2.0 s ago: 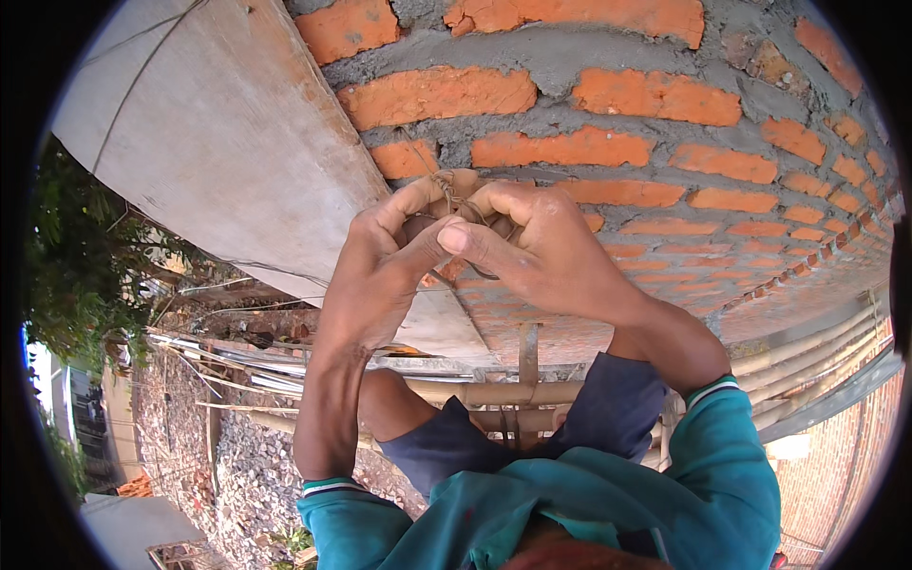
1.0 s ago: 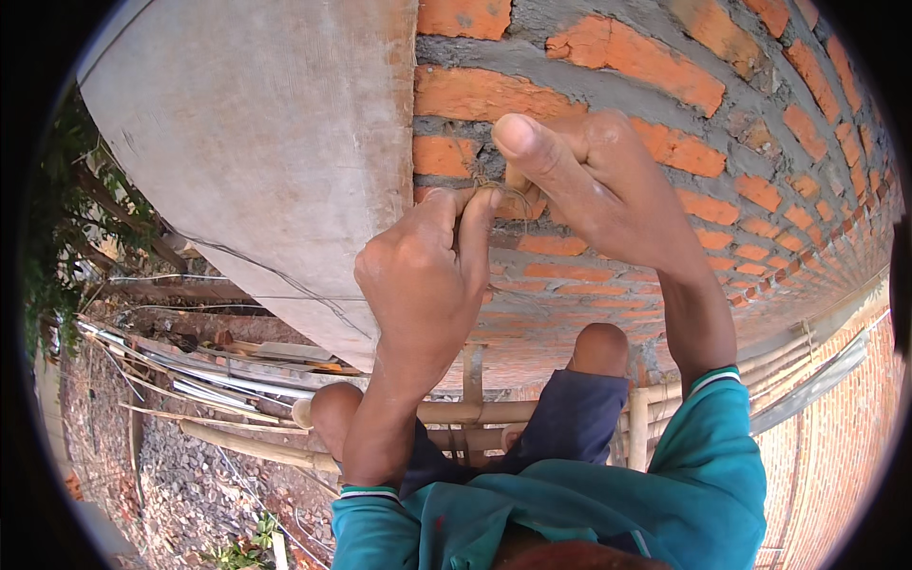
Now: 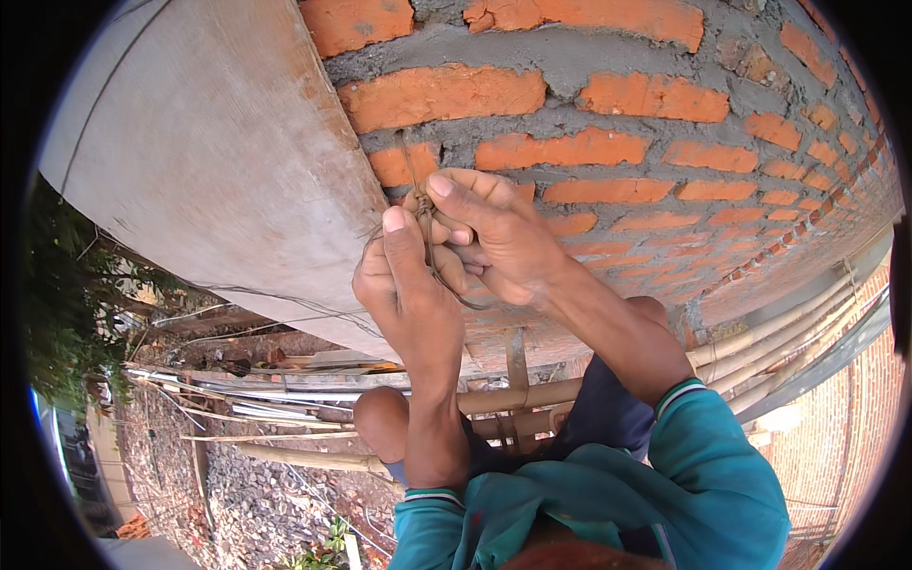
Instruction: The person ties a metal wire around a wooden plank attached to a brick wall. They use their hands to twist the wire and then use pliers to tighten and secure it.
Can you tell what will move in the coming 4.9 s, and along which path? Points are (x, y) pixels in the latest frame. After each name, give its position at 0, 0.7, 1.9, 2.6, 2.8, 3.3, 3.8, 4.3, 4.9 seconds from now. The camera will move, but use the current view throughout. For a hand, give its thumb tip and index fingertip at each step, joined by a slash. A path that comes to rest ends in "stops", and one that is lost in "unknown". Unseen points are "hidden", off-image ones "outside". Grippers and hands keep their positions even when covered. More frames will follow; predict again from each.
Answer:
grey metal tie wire: (425, 214) (443, 220) (452, 143) (449, 176) (462, 151) (458, 161) (471, 158) (474, 167) (470, 155)
small tangle of thin string: (425, 207) (447, 235) (457, 140) (459, 182) (476, 187) (476, 204) (479, 169) stops
left hand: (393, 214)/(447, 226) (454, 257)/(469, 224) (445, 158)/(429, 131) (439, 167)/(436, 167) (445, 141)/(441, 144) (445, 144)/(437, 150) (459, 145)/(456, 123) (451, 193)/(458, 148) (444, 158)/(443, 133)
right hand: (435, 169)/(423, 214) (419, 266)/(439, 182) (476, 178)/(456, 150) (516, 196)/(449, 187) (513, 175)/(472, 140) (464, 200)/(491, 203) (510, 184)/(526, 179) (503, 184)/(506, 171) (495, 188)/(517, 175)

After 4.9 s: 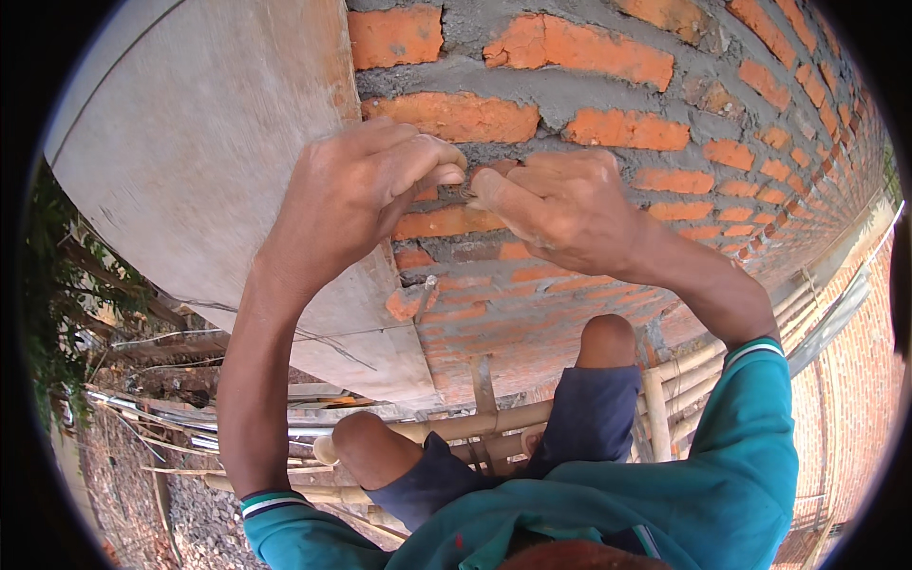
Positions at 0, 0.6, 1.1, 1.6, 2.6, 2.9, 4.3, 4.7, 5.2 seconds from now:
grey metal tie wire: (467, 177) (469, 189) hidden hidden hidden (289, 202) (190, 355) (115, 309) (126, 251)
small tangle of thin string: (473, 197) (478, 194) (492, 191) (569, 186) (683, 313) (691, 325) hidden hidden hidden
left hand: (443, 179)/(445, 155) (440, 208)/(460, 172) (418, 201)/(440, 170) (413, 224)/(424, 203) (214, 222)/(216, 203) (265, 252)/(275, 215) (139, 295)/(149, 288) (108, 260)/(113, 274) (125, 236)/(126, 250)
right hand: (486, 209)/(505, 197) (489, 212)/(505, 202) (517, 189)/(512, 196) (584, 167)/(578, 197) (641, 398)/(646, 396) (680, 341)/(679, 338) (432, 156)/(403, 180) (446, 154)/(420, 177) (450, 153)/(427, 179)

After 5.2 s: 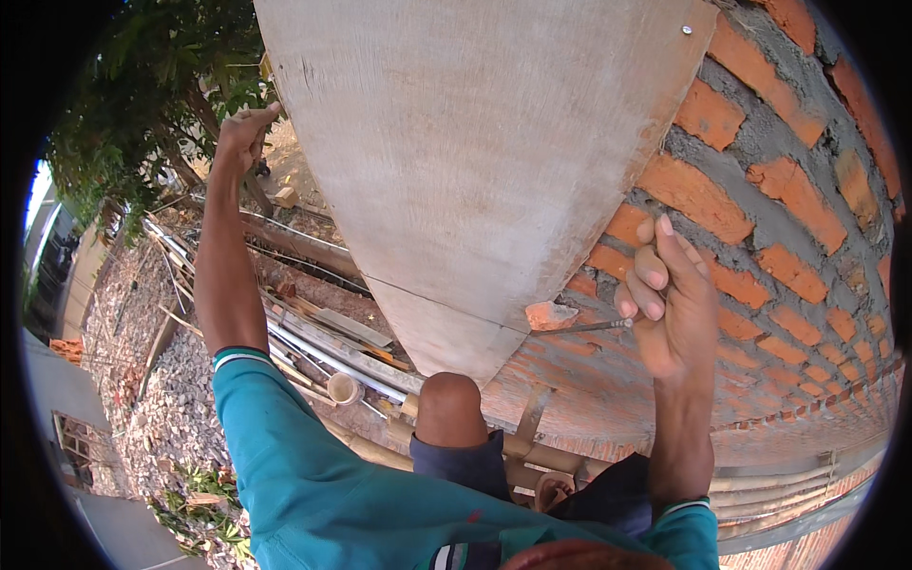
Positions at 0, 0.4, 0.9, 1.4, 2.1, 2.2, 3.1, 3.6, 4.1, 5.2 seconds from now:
grey metal tie wire: (271, 121) (287, 251) (509, 203) (527, 199) (527, 197) (531, 193) (543, 180) (541, 174) (528, 190) (471, 229)
left hand: (277, 107)/(271, 120) (268, 177)/(284, 171) (481, 176)/(501, 178) (562, 202)/(570, 224) (566, 196)/(578, 234) (569, 193)/(582, 232) (621, 209)/(621, 232) (605, 227)/(585, 248) (607, 233)/(583, 247) (599, 210)/(570, 208)
right hand: (672, 218)/(645, 229) (640, 235)/(614, 235) (658, 230)/(657, 267) (672, 208)/(687, 232) (672, 219)/(685, 211) (659, 207)/(671, 193) (630, 267)/(651, 227) (647, 245)/(646, 225) (635, 258)/(640, 242) (502, 274)/(502, 262)

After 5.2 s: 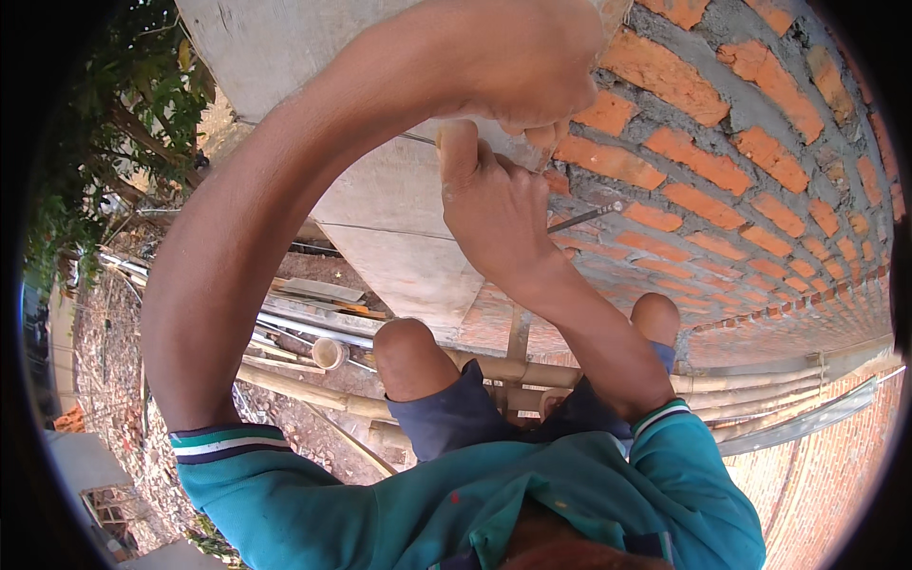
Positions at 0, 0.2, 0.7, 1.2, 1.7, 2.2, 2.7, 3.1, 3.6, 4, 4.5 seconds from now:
grey metal tie wire: (425, 140) (466, 143) (551, 112) (548, 94) (494, 95) (483, 89) (491, 85) (499, 83) (518, 82) (444, 20) (393, 1)
left hand: (564, 95)/(530, 99) (556, 97)/(515, 104) (546, 73)/(518, 62) (515, 95)/(504, 89) (524, 113)/(505, 118) (557, 122)/(557, 154) (600, 133)/(590, 127) (554, 94)/(566, 118) (535, 99)/(542, 95) (427, 49)/(432, 56) (375, 38)/(377, 24)
right hand: (465, 186)/(463, 172) (529, 186)/(514, 162) (564, 130)/(556, 125) (569, 112)/(583, 122) (571, 106)/(591, 121) (572, 115)/(597, 120) (579, 181)/(570, 137) (549, 211)/(568, 148) (757, 297)/(763, 278) (641, 434)/(635, 440) (628, 394)/(624, 396)

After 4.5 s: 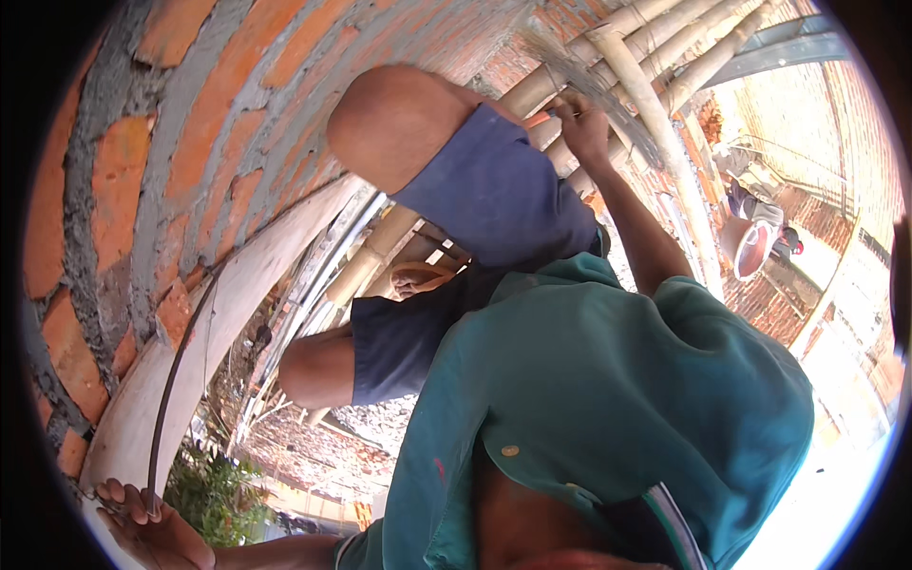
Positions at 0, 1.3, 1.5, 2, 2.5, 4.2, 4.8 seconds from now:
grey metal tie wire: (93, 496) (101, 367) (93, 361) (87, 401) (87, 423) (91, 433) (135, 545)
pliers with orange-banded handles: hidden (427, 198) (405, 210) (110, 368) (117, 419) (97, 463) (99, 435)
left hand: (115, 501)/(99, 482) (109, 467)/(91, 422) (105, 469)/(88, 426) (104, 486)/(95, 437) (100, 485)/(127, 454) unknown
right hand: (560, 98)/(560, 98) (453, 200)/(442, 190) (427, 218)/(414, 194) (210, 471)/(162, 325) (169, 483)/(144, 373) (189, 393)/(86, 466) (254, 511)/(162, 376)

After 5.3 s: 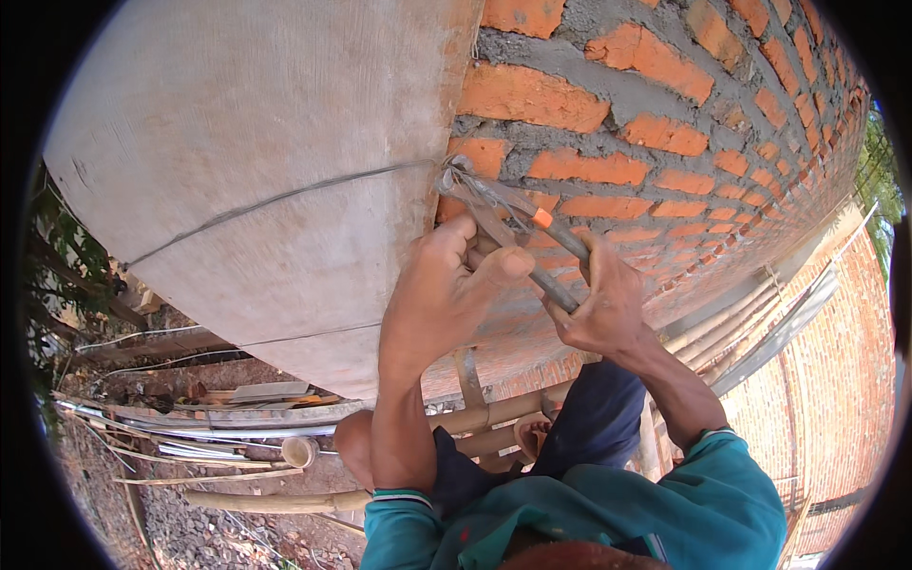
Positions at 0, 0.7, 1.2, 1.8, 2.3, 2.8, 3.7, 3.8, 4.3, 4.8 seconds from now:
grey metal tie wire: (363, 174) (326, 169) stops
pliers with orange-banded handles: (520, 228) (538, 231) (542, 227) (553, 221) (553, 230) (540, 236) (544, 237) (546, 234) (537, 216) (538, 220)
left hand: (523, 233)/(518, 240) (106, 275)/(130, 254) (113, 205)/(131, 192) (132, 253)/(123, 206) (111, 207)/(132, 182) (110, 249)/(141, 196) (114, 233)/(149, 183) (112, 238)/(148, 178) (98, 238)/(99, 219) (507, 179)/(533, 208)
right hand: (552, 296)/(574, 239) (544, 320)/(566, 256) (556, 316)/(586, 259) (559, 320)/(596, 255) (556, 328)/(590, 279) (557, 330)/(572, 273) (563, 325)/(579, 271) (564, 324)/(574, 269) (589, 292)/(613, 237) (578, 273)/(608, 223)

